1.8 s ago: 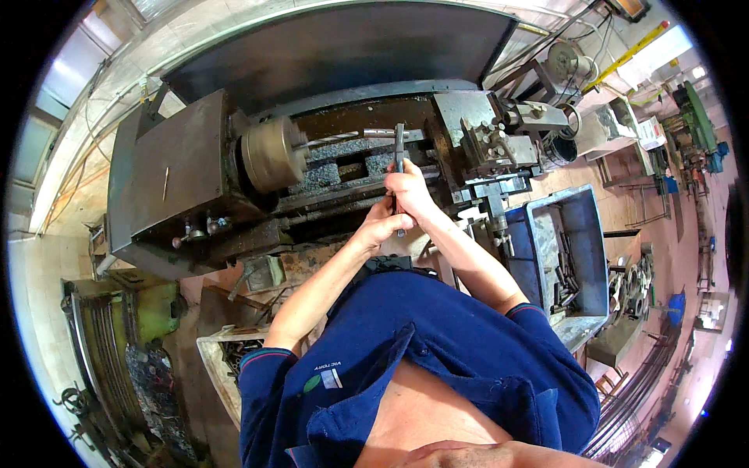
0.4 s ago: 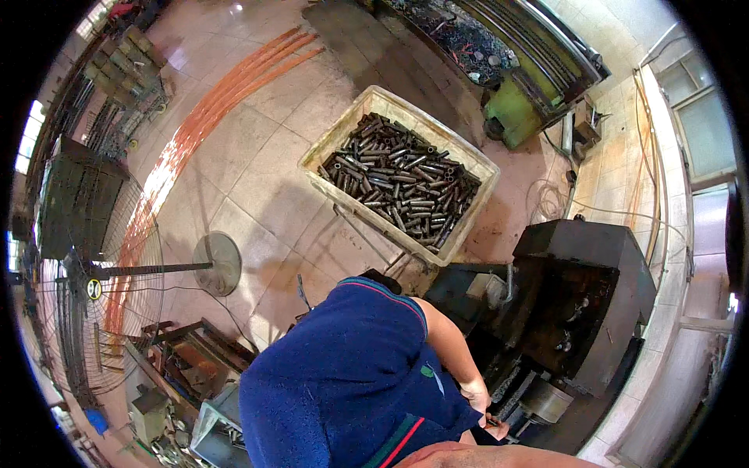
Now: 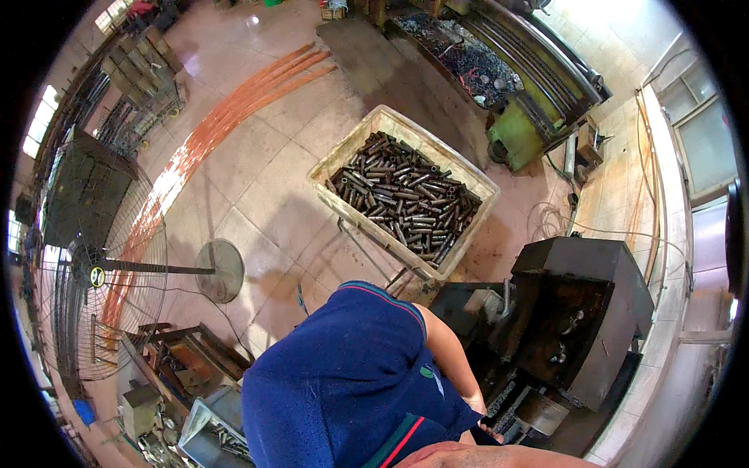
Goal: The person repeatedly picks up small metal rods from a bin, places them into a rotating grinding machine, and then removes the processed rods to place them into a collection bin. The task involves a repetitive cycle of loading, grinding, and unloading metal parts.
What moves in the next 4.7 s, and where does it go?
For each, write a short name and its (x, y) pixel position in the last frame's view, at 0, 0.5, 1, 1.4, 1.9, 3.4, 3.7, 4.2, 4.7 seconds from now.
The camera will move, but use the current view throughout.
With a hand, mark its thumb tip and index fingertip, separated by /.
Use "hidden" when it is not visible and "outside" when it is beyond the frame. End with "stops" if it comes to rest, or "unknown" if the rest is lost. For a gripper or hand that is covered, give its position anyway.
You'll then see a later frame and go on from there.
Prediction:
locking pliers with orange handles: (488, 431) (465, 429) (476, 442) (480, 437) (481, 435) (475, 440) (476, 440) (407, 465) (330, 460)
small metal tube: hidden hidden (501, 442) (505, 438) (507, 434) (505, 439) (504, 441) outside hidden
left hand: (475, 447)/(473, 443) (444, 439)/(447, 436) (444, 431)/(445, 429) (447, 427)/(447, 427) (445, 428)/(446, 429) (441, 436)/(444, 431) (441, 435)/(446, 433) (394, 436)/(417, 447) (393, 419)/(405, 424)
right hand: (499, 421)/(491, 417) (477, 434)/(478, 431) (478, 430)/(476, 433) (482, 427)/(480, 430) (480, 426)/(478, 428) (476, 432)/(475, 433) (476, 432)/(473, 434) (416, 455)/(425, 463) (325, 467)/(332, 467)

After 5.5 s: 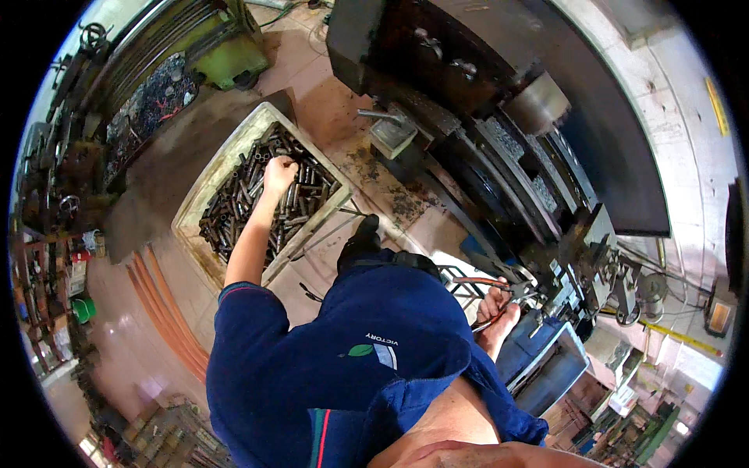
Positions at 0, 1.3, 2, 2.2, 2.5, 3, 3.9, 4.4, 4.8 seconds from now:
locking pliers with orange handles: (497, 298) (488, 276) (471, 246) (475, 252) (478, 253) (481, 251) (489, 245) (531, 225) (553, 214)
small metal tube: hidden (281, 147) (470, 207) (476, 218) (488, 215) (487, 212) (490, 201) (543, 188) (564, 183)
left hand: (299, 165)/(297, 163) (276, 146)/(278, 147) (456, 201)/(463, 198) (467, 211)/(473, 209) (480, 209)/(484, 207) (479, 204)/(485, 204) (469, 186)/(475, 184) (492, 262)/(503, 238) (519, 255)/(531, 241)
right hand: (519, 304)/(505, 280) (502, 275)/(488, 261) (461, 269)/(454, 251) (460, 267)/(460, 255) (466, 268)/(466, 255) (467, 261)/(470, 250) (475, 248)/(481, 241) (520, 225)/(525, 221) (545, 213)/(545, 212)

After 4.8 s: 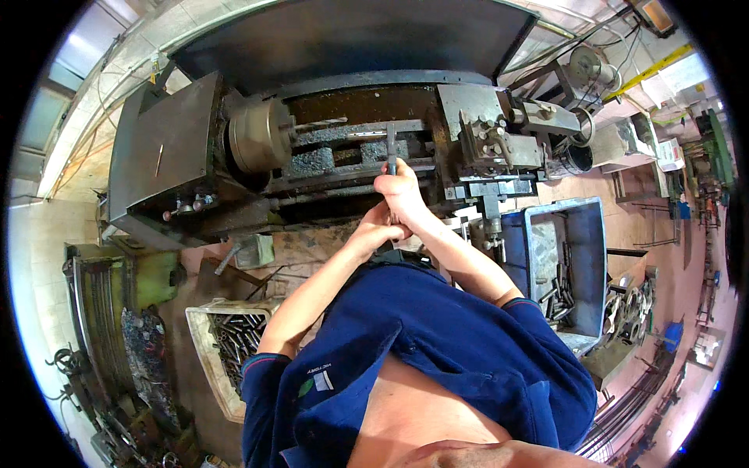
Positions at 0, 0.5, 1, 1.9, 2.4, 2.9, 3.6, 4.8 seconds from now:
locking pliers with orange handles: (392, 167) (386, 150) (349, 156) (349, 157) (360, 155) (346, 156) (362, 153) (388, 151)
small metal tube: (370, 135) (363, 119) (323, 127) (323, 127) (336, 126) (321, 127) (336, 120) (365, 117)
left hand: (402, 233)/(405, 206) (402, 210)/(405, 187) (374, 216)/(375, 195) (369, 215)/(372, 198) (375, 218)/(377, 199) (369, 214)/(370, 194) (380, 215)/(380, 195) (400, 217)/(403, 197)
right hand: (382, 179)/(386, 174) (374, 165)/(380, 156) (344, 172)/(349, 164) (341, 173)/(347, 165) (348, 172)/(353, 164) (337, 172)/(344, 165) (348, 167)/(354, 163) (377, 165)/(381, 161)

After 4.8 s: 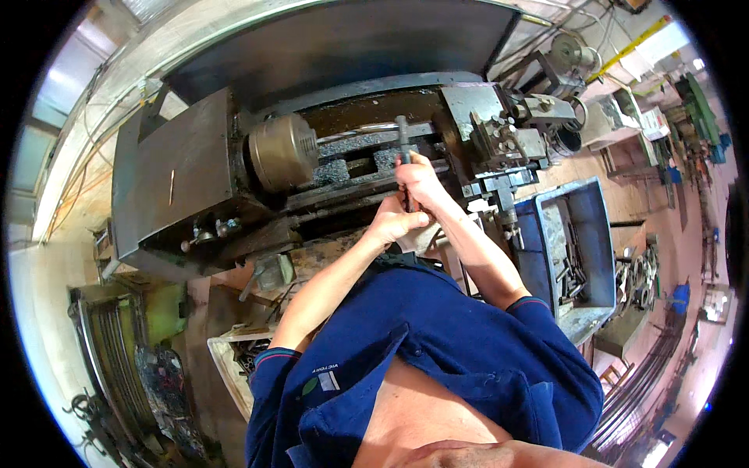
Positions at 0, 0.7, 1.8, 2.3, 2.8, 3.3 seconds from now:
locking pliers with orange handles: (406, 158) (405, 235) (409, 250) (403, 258) (393, 264) (389, 272)
small metal tube: (380, 126) (374, 196) (363, 216) (355, 225) (345, 230) (338, 242)
left hand: (427, 220)/(424, 200) (434, 294)/(421, 271) (442, 308)/(413, 277) (439, 313)/(416, 281) (431, 322)/(403, 289) (424, 330)/(395, 294)
right hand: (398, 172)/(401, 168) (400, 252)/(401, 238) (414, 267)/(408, 252) (405, 279)/(398, 259) (395, 282)/(388, 269) (386, 289)/(378, 276)

